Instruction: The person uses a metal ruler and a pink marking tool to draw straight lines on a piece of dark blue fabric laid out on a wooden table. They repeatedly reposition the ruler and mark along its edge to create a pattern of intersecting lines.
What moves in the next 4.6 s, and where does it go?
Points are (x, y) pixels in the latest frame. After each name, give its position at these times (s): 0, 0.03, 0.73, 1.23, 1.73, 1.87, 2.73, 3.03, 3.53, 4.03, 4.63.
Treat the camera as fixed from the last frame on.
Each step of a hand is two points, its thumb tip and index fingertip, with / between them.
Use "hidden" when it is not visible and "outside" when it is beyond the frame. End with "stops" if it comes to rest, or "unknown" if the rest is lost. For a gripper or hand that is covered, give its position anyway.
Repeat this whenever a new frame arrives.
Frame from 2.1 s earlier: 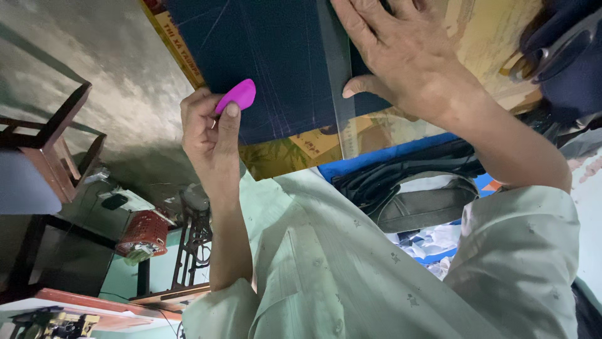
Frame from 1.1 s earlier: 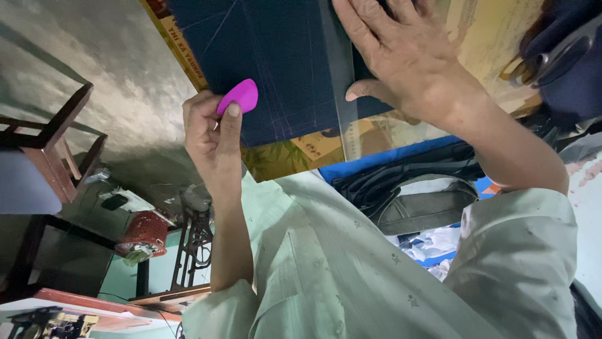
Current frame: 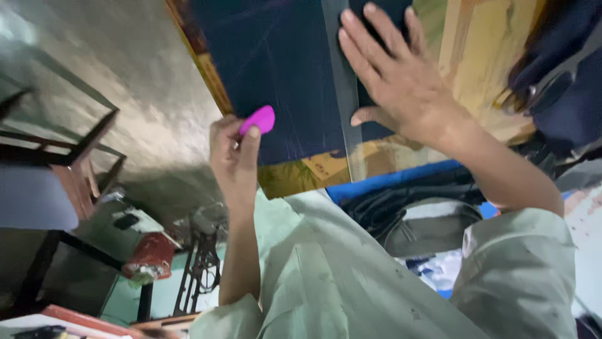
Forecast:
pink tailor's chalk: (260, 121) (261, 120) (268, 115) (268, 114) (269, 114) (269, 111) (269, 110) (271, 108) (280, 104) (276, 102) (375, 120)
dark blue fabric panel with chalk lines: (292, 52) (292, 52) (292, 52) (292, 52) (292, 52) (292, 52) (292, 52) (292, 52) (292, 52) (292, 52) outside
left hand: (254, 130)/(249, 127) (256, 130)/(250, 126) (264, 126)/(262, 123) (264, 124)/(262, 120) (264, 125)/(263, 121) (265, 123)/(264, 119) (265, 119)/(263, 117) (267, 120)/(264, 117) (275, 114)/(274, 110) (271, 112)/(271, 108) (358, 129)/(352, 117)
right hand: (359, 125)/(345, 35) (360, 125)/(346, 34) (366, 123)/(354, 29) (366, 125)/(353, 31) (367, 124)/(355, 31) (367, 124)/(355, 31) (365, 124)/(353, 32) (367, 122)/(354, 29) (368, 121)/(351, 26) (365, 121)/(350, 27) (381, 103)/(355, 49)

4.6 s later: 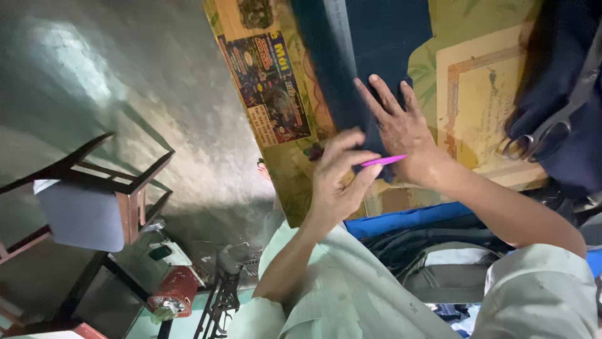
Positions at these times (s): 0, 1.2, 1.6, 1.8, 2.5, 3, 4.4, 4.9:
pink tailor's chalk: (384, 161) hidden (342, 174) (355, 190) (279, 175) (306, 169) (310, 168) (282, 146)
long metal ruler: (347, 57) (347, 57) (347, 57) (347, 57) (347, 57) (347, 57) (359, 42) (382, 19)
dark blue fabric panel with chalk lines: (367, 52) (347, 106) (345, 108) outside stops
left hand: (370, 167)/(365, 158) (310, 55)/(301, 76) (340, 169)/(338, 157) (348, 196)/(347, 184) (269, 176)/(268, 161) (297, 172)/(303, 149) (384, 43)/(396, 39) (387, 48)/(379, 47)
right hand: (394, 148)/(372, 106) (374, 153)/(368, 99) (382, 136)/(365, 95) (374, 149)/(358, 91) (366, 177)/(348, 165) (316, 198)/(309, 179) (316, 174)/(309, 158) (287, 152)/(279, 138)

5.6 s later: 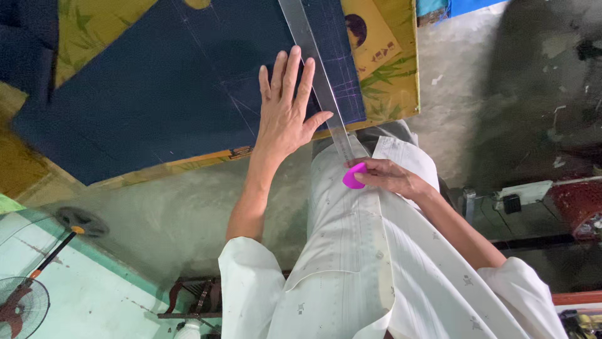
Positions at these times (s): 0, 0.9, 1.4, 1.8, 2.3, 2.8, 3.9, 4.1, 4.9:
pink tailor's chalk: (355, 176) (368, 146) (365, 115) (324, 118) (323, 133) (353, 47) (325, 22) (347, 85) (380, 150)
long metal ruler: (311, 61) (310, 67) (314, 69) (348, 149) stops
dark blue fabric panel with chalk lines: (183, 94) (183, 94) (183, 94) (177, 90) (177, 91) (181, 92) (178, 94) (177, 92) (171, 84)
left hand: (332, 117)/(311, 60) (332, 119)/(305, 60) (333, 119)/(305, 57) (323, 112)/(319, 59) (311, 113)/(332, 62) (320, 119)/(313, 63) (319, 117)/(310, 61) (318, 115)/(311, 58) (328, 111)/(310, 51)
right hand: (358, 178)/(348, 167) (368, 153)/(366, 141) (367, 119)/(365, 102) (324, 126)/(328, 115) (321, 143)/(324, 133) (353, 54)/(355, 40) (328, 24)/(334, 3) (348, 88)/(351, 72) (385, 153)/(385, 135)

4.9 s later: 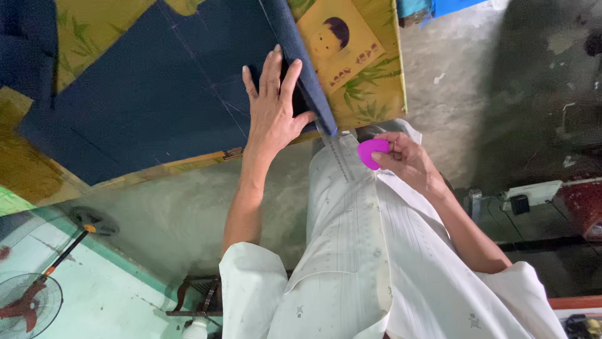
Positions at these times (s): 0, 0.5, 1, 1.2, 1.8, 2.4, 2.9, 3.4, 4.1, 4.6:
pink tailor's chalk: (373, 153) (379, 140) (372, 137) (369, 132) (266, 107) (248, 106) (208, 109) (228, 115) (255, 136) (232, 115)
long metal ruler: (337, 155) (337, 155) (269, 75) (208, 87) (36, 32) outside outside outside outside outside
dark blue fabric panel with chalk lines: (174, 96) (147, 70) (147, 70) (147, 70) (147, 70) (165, 64) (157, 57) (149, 54) (46, 181) (46, 181)
left hand: (319, 116)/(297, 61) (296, 142)/(296, 141) (296, 135)/(303, 132) (272, 143)/(278, 137) (150, 111)/(166, 110) (123, 89)/(137, 90) (130, 79)/(144, 82) (132, 78)/(148, 84) (121, 74)/(140, 77) (147, 80)/(156, 75)
right hand: (377, 155)/(377, 138) (383, 146)/(383, 133) (377, 143)/(370, 132) (376, 136)/(368, 126) (262, 110)/(274, 106) (243, 108)/(250, 104) (208, 115)/(213, 110) (221, 120)/(229, 114) (255, 140)/(253, 136) (237, 115)/(229, 113)

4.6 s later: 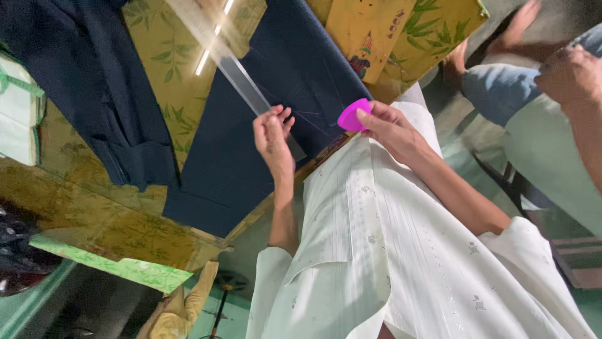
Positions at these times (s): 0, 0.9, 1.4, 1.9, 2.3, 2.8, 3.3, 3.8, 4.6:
pink tailor's chalk: (355, 115) (356, 85) (330, 92) (313, 101) (314, 115) (383, 118) (403, 84) (392, 40) (323, 3)
long metal ruler: (226, 61) (217, 114) (264, 100) (258, 133) (254, 157) (254, 157) (252, 151) (235, 151) (210, 143)
left hand: (272, 119)/(275, 113) (270, 139)/(273, 131) (274, 145)/(282, 155) unknown
right hand: (360, 112)/(350, 115) (362, 78)/(353, 80) (332, 89)/(329, 91) (312, 101)/(313, 97) (312, 116)/(313, 109) outside (273, 2)/outside (287, 38)/(284, 21) (244, 80)/(215, 102)

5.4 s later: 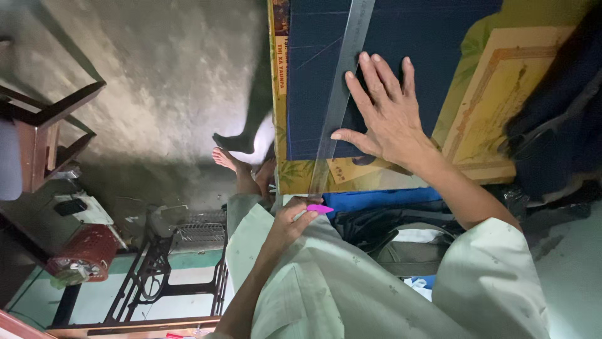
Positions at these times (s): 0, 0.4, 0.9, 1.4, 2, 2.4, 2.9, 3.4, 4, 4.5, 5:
pink tailor's chalk: (319, 208) (320, 206) (295, 211) (249, 172) (253, 136) (247, 136) (247, 110) (268, 83) (296, 21) (303, 33) (308, 40)
left hand: (315, 214)/(319, 208) (316, 212)/(321, 205) (292, 219)/(295, 215) (246, 178)/(230, 160) (253, 147)/(238, 124) (247, 147)/(231, 125) (248, 121)/(227, 95) (268, 93)/(255, 65) (304, 34)/(306, 8) (308, 40)/(314, 8) (310, 38)/(309, 42)
right hand: (337, 139)/(350, 76) (337, 138)/(348, 74) (336, 148)/(349, 76) (335, 148)/(347, 75) (331, 149)/(353, 78) (332, 151)/(345, 80) (332, 155)/(343, 86) (332, 162)/(343, 96) (331, 156)/(342, 91) stops

